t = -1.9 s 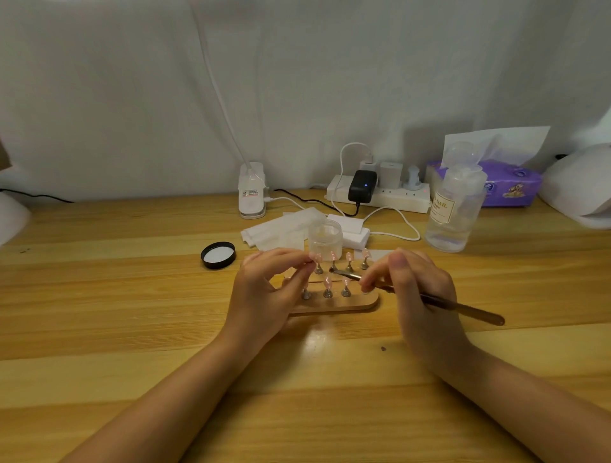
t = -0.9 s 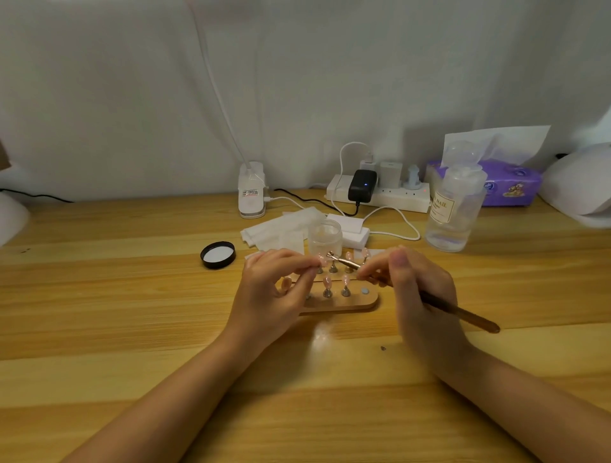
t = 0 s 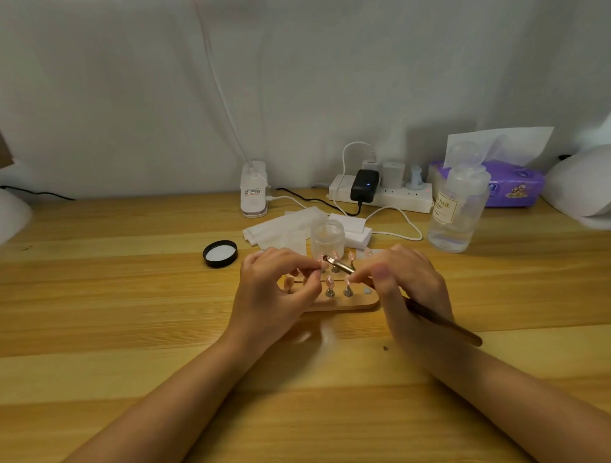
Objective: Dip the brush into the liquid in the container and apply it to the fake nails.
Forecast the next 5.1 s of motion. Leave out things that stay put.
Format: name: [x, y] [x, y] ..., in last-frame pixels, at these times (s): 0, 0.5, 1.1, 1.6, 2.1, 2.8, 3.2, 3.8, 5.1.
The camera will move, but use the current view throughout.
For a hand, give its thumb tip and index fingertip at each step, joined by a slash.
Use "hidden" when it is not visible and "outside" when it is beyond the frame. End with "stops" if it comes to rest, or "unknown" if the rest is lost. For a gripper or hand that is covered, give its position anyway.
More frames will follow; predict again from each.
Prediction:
brown-handled nail brush: [404, 300] [418, 303] [412, 296] [408, 295] [411, 297] [415, 295] [419, 295] [411, 294] [390, 286]
pink fake nail on metal stand: [324, 265] [326, 268] [324, 266] [325, 265] [324, 263] [325, 262] [325, 262] [322, 260] [337, 273]
left hand: [323, 273]/[326, 267] [325, 277]/[325, 271] [324, 276]/[326, 269] [326, 276]/[328, 266] [323, 273]/[325, 263] [321, 272]/[326, 258] [320, 271]/[327, 255] [319, 271]/[325, 248] [335, 284]/[342, 263]
right hand: [381, 253]/[351, 277] [394, 253]/[360, 286] [388, 250]/[357, 274] [387, 251]/[352, 275] [391, 249]/[355, 279] [401, 246]/[359, 269] [404, 246]/[364, 269] [387, 248]/[354, 270] [335, 279]/[345, 265]

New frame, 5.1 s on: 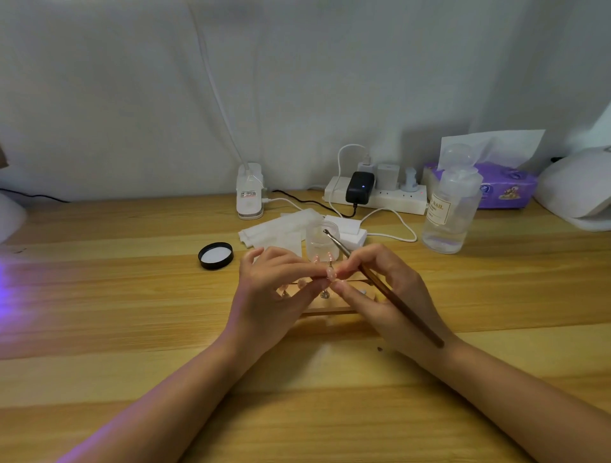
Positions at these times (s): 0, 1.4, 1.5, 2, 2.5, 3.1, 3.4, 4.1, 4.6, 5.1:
brown-handled nail brush: [383, 287] [407, 288] [405, 289] [416, 283] [396, 316] [403, 315] [419, 324] [414, 330] [379, 324] [373, 326]
wooden holder with fake nails: [325, 303] [323, 298] [322, 299] [321, 290] [320, 289] [321, 290] [321, 289] [322, 290] [318, 291] [315, 291]
pink fake nail on metal stand: [331, 274] [364, 286] [363, 286] [363, 279] [363, 278] [362, 277] [362, 277] [363, 277] hidden hidden
left hand: [329, 285]/[336, 264] [296, 314]/[290, 272] [296, 314]/[290, 274] [294, 304]/[285, 273] stops
right hand: [329, 280]/[339, 266] [361, 289]/[366, 282] [361, 288]/[366, 280] [359, 268]/[373, 266] [356, 274]/[338, 298] [357, 272]/[348, 293] [373, 273]/[365, 309] [367, 278]/[365, 307] [331, 292]/[325, 295] [329, 291]/[318, 299]

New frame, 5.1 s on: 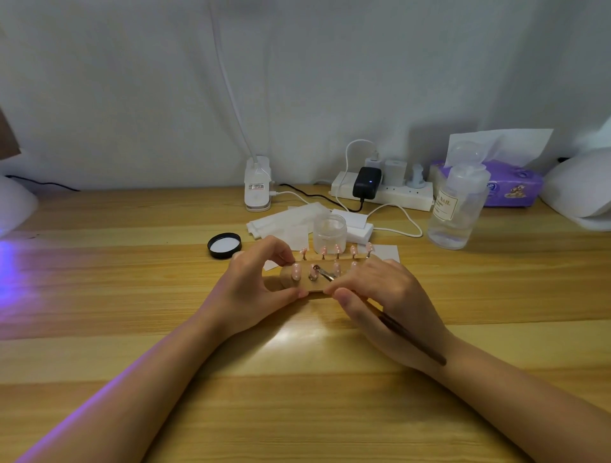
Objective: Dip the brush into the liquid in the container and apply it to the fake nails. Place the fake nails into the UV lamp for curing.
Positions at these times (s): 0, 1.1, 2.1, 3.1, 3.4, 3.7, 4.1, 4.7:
brown-handled nail brush: [379, 315] [421, 296] [408, 279] stops
wooden holder with fake nails: [323, 281] [345, 261] [496, 257] outside outside outside outside outside
pink fake nail on metal stand: hidden [391, 246] [570, 258] outside outside hidden hidden hidden
left hand: [306, 292]/[296, 261] [321, 278]/[295, 244] [473, 270]/[448, 213] [551, 237]/[578, 228] [550, 238]/[577, 229] [549, 238]/[574, 228] [550, 238]/[574, 230] outside
right hand: [339, 279]/[326, 288] [410, 273]/[385, 261] [571, 266]/[550, 269] outside outside outside outside outside

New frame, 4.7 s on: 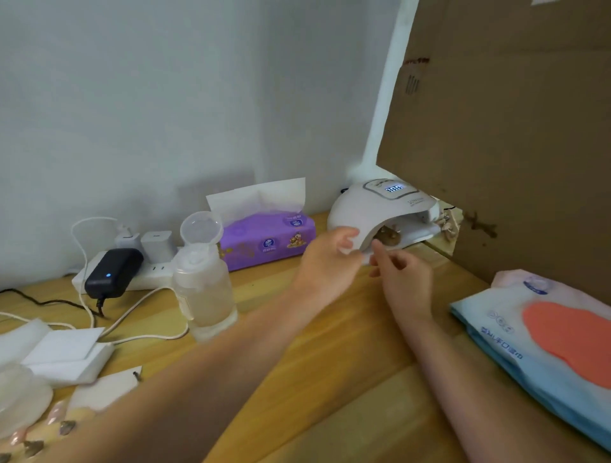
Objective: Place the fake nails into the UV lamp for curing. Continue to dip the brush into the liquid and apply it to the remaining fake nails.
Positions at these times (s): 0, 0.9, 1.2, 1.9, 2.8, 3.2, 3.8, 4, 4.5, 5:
brown-handled nail brush: [138, 377] [138, 377] [138, 377] [138, 377] [134, 402] [5, 321] outside outside [105, 303] [34, 398]
left hand: [354, 248]/[361, 224] [373, 188]/[376, 166] [457, 285]/[474, 239] outside outside outside outside outside outside outside

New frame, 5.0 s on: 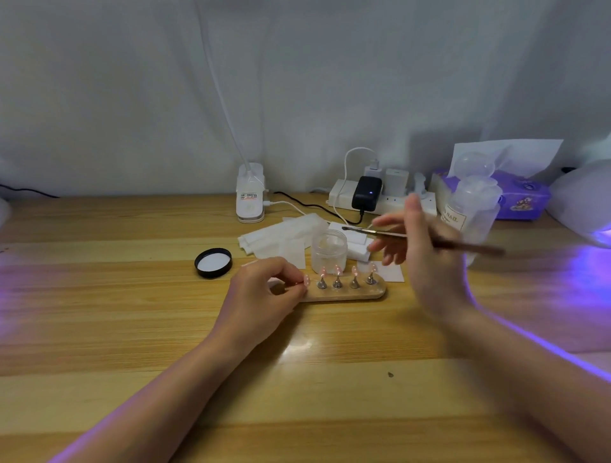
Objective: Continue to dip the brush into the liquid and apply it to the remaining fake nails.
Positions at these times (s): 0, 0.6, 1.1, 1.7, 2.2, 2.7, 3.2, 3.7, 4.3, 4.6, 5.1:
brown-handled nail brush: [424, 241] [394, 305] [392, 307] [387, 307] [399, 309] [389, 304] [395, 303] [383, 310] [403, 303] [403, 302] [388, 304]
pink fake nail on metal stand: [306, 282] [314, 277] stops
left hand: [304, 283]/[309, 283] [312, 283]/[317, 268] [311, 283]/[317, 270] [312, 283]/[318, 273] [311, 282]/[317, 272] [315, 280]/[321, 267] [310, 278]/[323, 272] [309, 279]/[326, 276] stops
right hand: [411, 194]/[376, 220] [365, 265]/[339, 283] [362, 268]/[338, 291] [355, 270]/[334, 288] [368, 266]/[342, 294] [356, 267]/[334, 288] [358, 263]/[341, 286] [346, 273]/[326, 288] [364, 262]/[348, 291] [364, 260]/[348, 291] [354, 266]/[332, 282]

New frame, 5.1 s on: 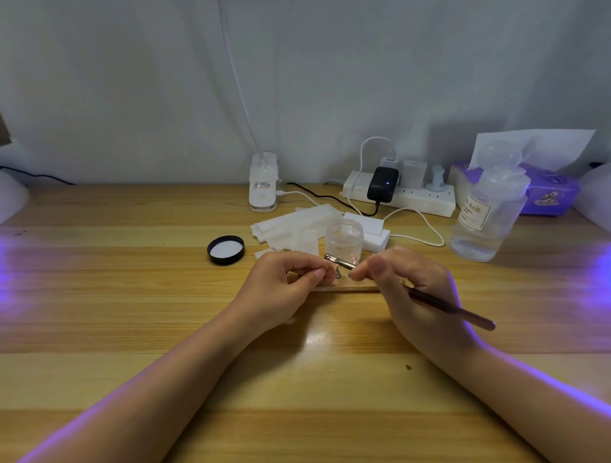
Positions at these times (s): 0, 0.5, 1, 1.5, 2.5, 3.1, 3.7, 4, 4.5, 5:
brown-handled nail brush: [411, 291] [419, 290] [429, 284] [412, 294] [425, 286] [419, 292] [427, 285] [428, 282] [432, 277] [432, 275]
pink fake nail on metal stand: [331, 266] [332, 268] [333, 266] [327, 264] [332, 264] [331, 265] [331, 263] [330, 262] [329, 259] [318, 260]
left hand: [325, 269]/[343, 269] [326, 269]/[342, 269] [329, 270]/[346, 268] [328, 270]/[338, 255] [329, 271]/[340, 256] [329, 271]/[340, 257] [331, 269]/[341, 257] [334, 266]/[343, 253] [329, 265]/[337, 251] [320, 263]/[325, 257]
right hand: [375, 251]/[350, 269] [378, 249]/[360, 276] [393, 241]/[368, 273] [377, 250]/[352, 274] [391, 246]/[363, 270] [381, 250]/[359, 276] [394, 240]/[365, 269] [394, 238]/[369, 266] [401, 233]/[373, 259] [404, 229]/[375, 254]

